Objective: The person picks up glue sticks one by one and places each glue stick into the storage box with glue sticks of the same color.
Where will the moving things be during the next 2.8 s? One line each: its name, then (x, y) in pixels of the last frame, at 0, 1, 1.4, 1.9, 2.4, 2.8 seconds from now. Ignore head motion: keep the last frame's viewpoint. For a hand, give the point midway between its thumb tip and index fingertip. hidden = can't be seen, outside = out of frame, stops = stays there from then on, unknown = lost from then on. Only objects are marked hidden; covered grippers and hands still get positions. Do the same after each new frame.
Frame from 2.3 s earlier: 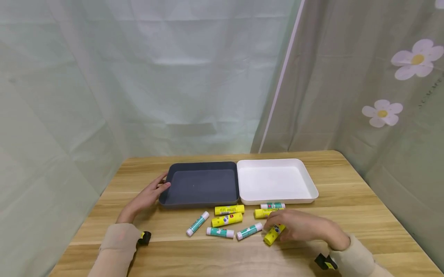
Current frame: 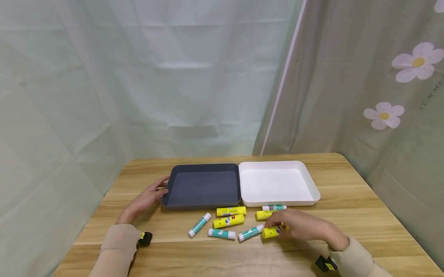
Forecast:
yellow glue stick: (275, 231) (271, 219) (272, 215) (272, 211) (273, 199) (275, 186)
right hand: (265, 233) (261, 218) (259, 216) (260, 213) (263, 199) (265, 187)

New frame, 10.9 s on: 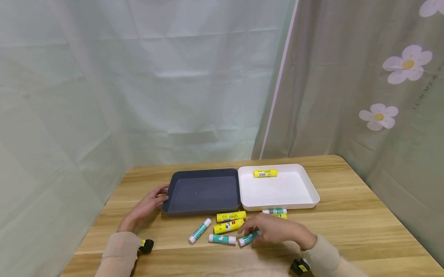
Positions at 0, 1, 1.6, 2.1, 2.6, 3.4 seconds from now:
green and white glue stick: (250, 238) (252, 235) (252, 225) (252, 220) (251, 217) (246, 195)
right hand: (238, 241) (241, 237) (241, 226) (242, 220) (242, 217) (235, 195)

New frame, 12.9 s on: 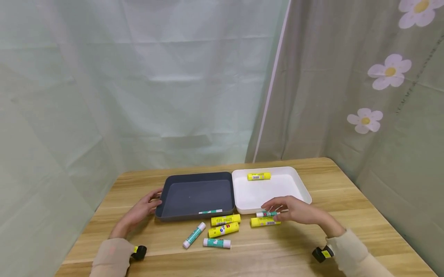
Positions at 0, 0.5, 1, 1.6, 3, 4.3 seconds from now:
yellow glue stick: (266, 222) (266, 222) (265, 224) (265, 227) (269, 218) (270, 199)
right hand: (261, 216) (262, 218) (259, 225) (260, 227) (261, 219) (264, 199)

